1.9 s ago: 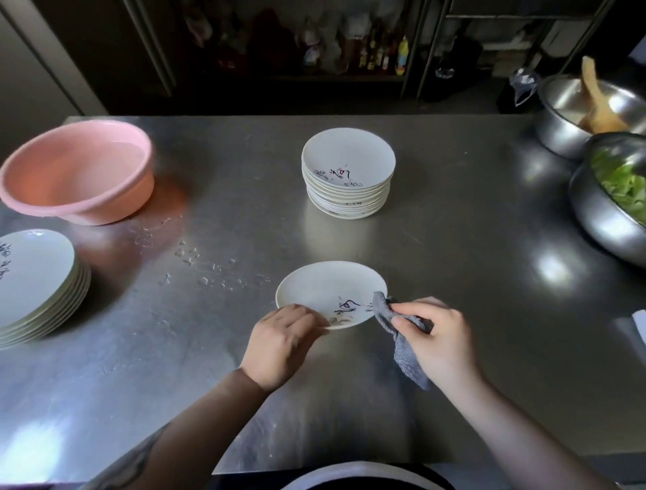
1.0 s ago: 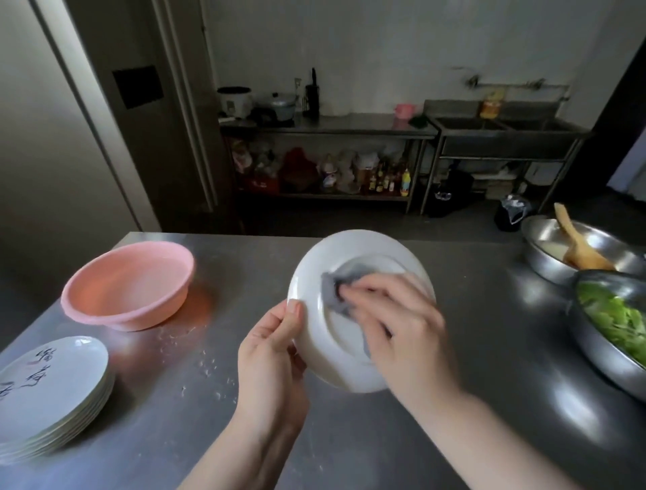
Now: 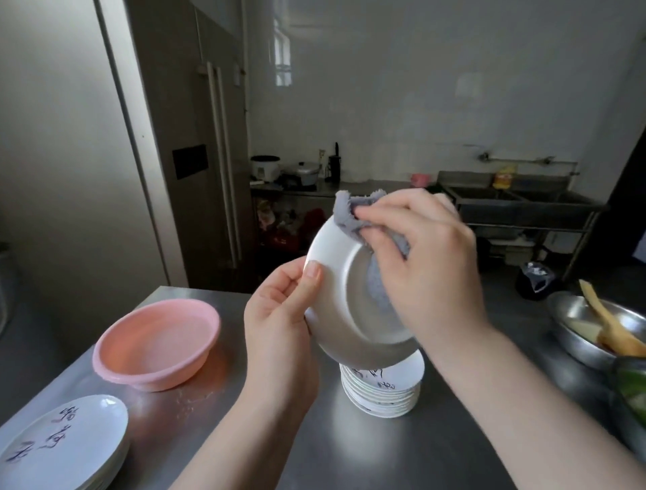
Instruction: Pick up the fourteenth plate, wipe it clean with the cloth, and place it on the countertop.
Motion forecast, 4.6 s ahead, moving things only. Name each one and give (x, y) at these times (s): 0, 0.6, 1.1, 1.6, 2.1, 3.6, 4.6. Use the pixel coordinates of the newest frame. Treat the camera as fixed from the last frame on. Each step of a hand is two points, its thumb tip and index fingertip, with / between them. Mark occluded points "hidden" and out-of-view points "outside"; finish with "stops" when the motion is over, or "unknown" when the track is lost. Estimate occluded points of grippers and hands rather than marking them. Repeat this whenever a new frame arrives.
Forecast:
white plate with calligraphy: (371, 290) (374, 297) (384, 287) (379, 271) (381, 262) (369, 305) (383, 339)
gray cloth: (368, 234) (418, 267) (342, 324) (362, 337) (457, 305) (382, 276) (487, 435)
left hand: (318, 268)/(331, 265) (311, 284)/(326, 280) (321, 293)/(350, 294) (324, 284)/(340, 300) (311, 273)/(328, 285) (311, 299)/(332, 293) (387, 339)/(387, 340)
right hand: (369, 230)/(354, 216) (411, 240)/(399, 227) (354, 331)/(340, 321) (375, 323)/(360, 313) (464, 283)/(470, 267) (397, 285)/(383, 265) (486, 412)/(483, 396)

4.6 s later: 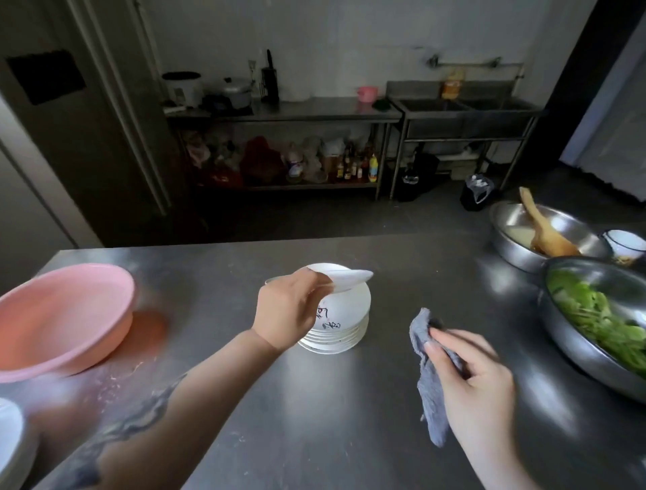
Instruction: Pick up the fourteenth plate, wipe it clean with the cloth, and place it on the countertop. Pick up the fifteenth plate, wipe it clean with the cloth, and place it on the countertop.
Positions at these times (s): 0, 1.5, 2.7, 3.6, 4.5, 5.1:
white plate with calligraphy: (323, 280) (331, 291) stops
white plate with calligraphy: (6, 434) (6, 434) (40, 445) (165, 428) outside outside
gray cloth: (430, 372) (358, 420) outside outside outside outside
left hand: (323, 283)/(323, 284) (237, 399)/(232, 382) outside (4, 481)/outside outside outside/(254, 476)
right hand: (429, 346)/(425, 333) (348, 401)/(339, 390) outside (153, 472)/(138, 463) outside/(334, 486) outside

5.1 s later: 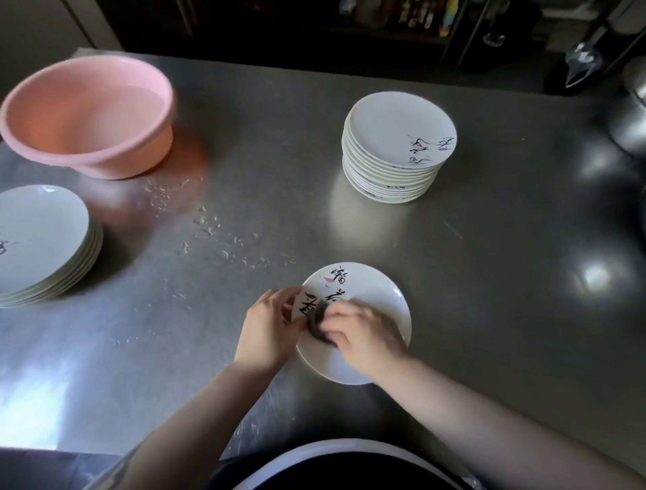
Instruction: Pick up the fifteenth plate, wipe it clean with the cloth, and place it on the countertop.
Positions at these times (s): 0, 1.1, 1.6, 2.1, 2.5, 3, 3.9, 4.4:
white plate with calligraphy: (351, 322) (343, 312) (352, 317) (347, 307) (349, 308) (351, 309) (349, 293) (351, 299)
gray cloth: (320, 322) (352, 268) (362, 273) (363, 270) (362, 270) (360, 270) (375, 279) (322, 331)
left hand: (302, 319)/(304, 289) (301, 284)/(306, 279) (303, 296)/(296, 295) (289, 291)/(281, 299) (300, 290)/(290, 298) (303, 285)/(293, 286) (302, 271)/(292, 281) (299, 280)/(293, 292)
right hand: (330, 332)/(317, 334) (366, 285)/(364, 282) (373, 291)/(369, 287) (375, 278)/(368, 276) (373, 272)/(363, 270) (374, 272)/(365, 271) (388, 281)/(377, 276) (321, 331)/(319, 326)

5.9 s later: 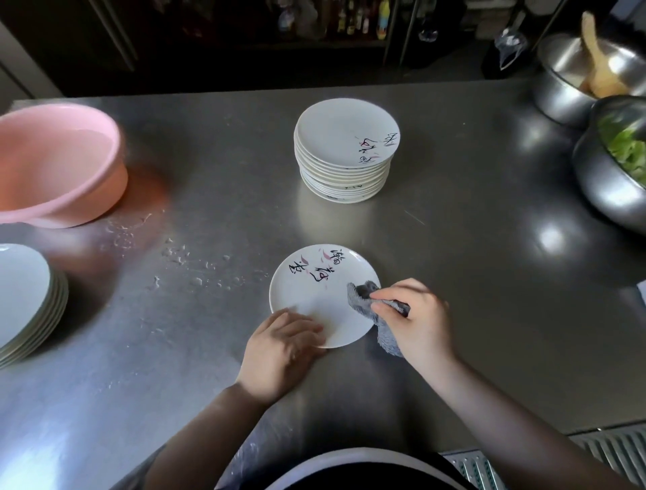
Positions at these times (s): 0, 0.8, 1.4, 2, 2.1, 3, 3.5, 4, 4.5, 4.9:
white plate with calligraphy: (325, 296) (313, 84) hidden hidden hidden hidden outside outside outside outside
gray cloth: (376, 313) (374, 161) outside outside outside outside outside (255, 13) outside (373, 24)
left hand: (325, 343)/(321, 344) (241, 126)/(257, 132) outside outside outside outside outside outside outside outside
right hand: (375, 304)/(371, 297) (373, 145)/(371, 110) outside unknown

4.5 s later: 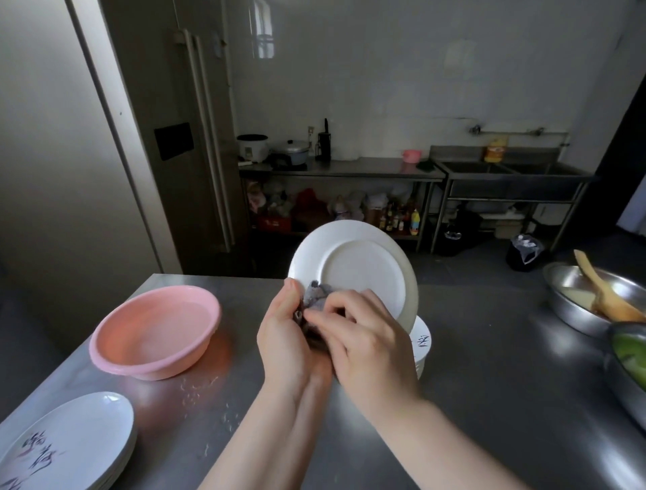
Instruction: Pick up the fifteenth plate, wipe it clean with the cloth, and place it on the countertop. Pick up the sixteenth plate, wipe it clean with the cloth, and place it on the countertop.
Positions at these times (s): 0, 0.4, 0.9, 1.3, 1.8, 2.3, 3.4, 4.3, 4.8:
white plate with calligraphy: (352, 286) (336, 283) (346, 297) (355, 314) (359, 329) (383, 323) (382, 333) (389, 326) (389, 326)
white plate with calligraphy: (65, 446) (65, 446) (65, 446) (65, 446) (65, 446) (65, 446) (65, 446) (65, 446) (88, 448)
gray cloth: (314, 304) (406, 313) (329, 307) (397, 270) (444, 327) (484, 419) (472, 437) outside outside
left hand: (295, 277)/(324, 278) (278, 274)/(291, 265) (286, 279)/(308, 277) (297, 291)/(313, 295) (319, 298)/(324, 308) (400, 326)/(397, 329) (404, 373)/(402, 358) outside outside
right hand: (326, 314)/(313, 310) (408, 297)/(405, 282) (348, 312)/(334, 307) (397, 252)/(389, 241) (442, 302)/(437, 293) (479, 393)/(476, 384) (468, 413)/(461, 403) outside outside

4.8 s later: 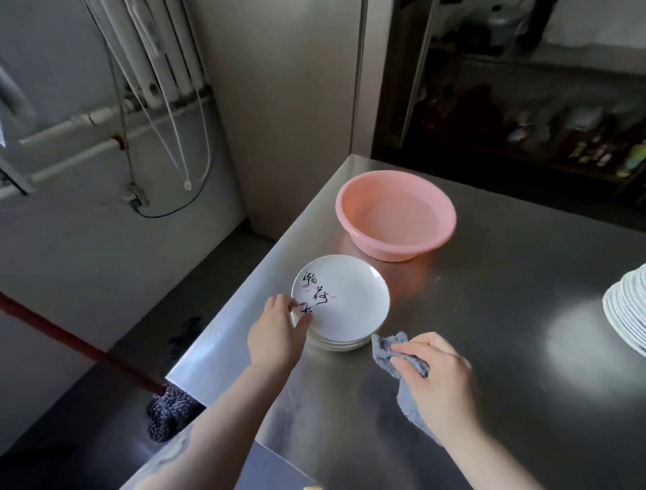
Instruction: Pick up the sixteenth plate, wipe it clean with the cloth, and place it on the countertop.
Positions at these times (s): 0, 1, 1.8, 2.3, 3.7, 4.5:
white plate with calligraphy: (340, 297) (345, 296) (592, 465) (607, 480) (599, 483) (597, 486)
gray cloth: (401, 372) (422, 362) outside outside outside (627, 481)
left hand: (308, 312)/(296, 309) (306, 295)/(302, 285) (571, 460)/(565, 443) (576, 458)/(575, 456) (578, 439)/(581, 423) (571, 431)/(586, 426)
right hand: (398, 363)/(393, 356) (418, 344)/(413, 337) outside outside outside outside/(627, 486)

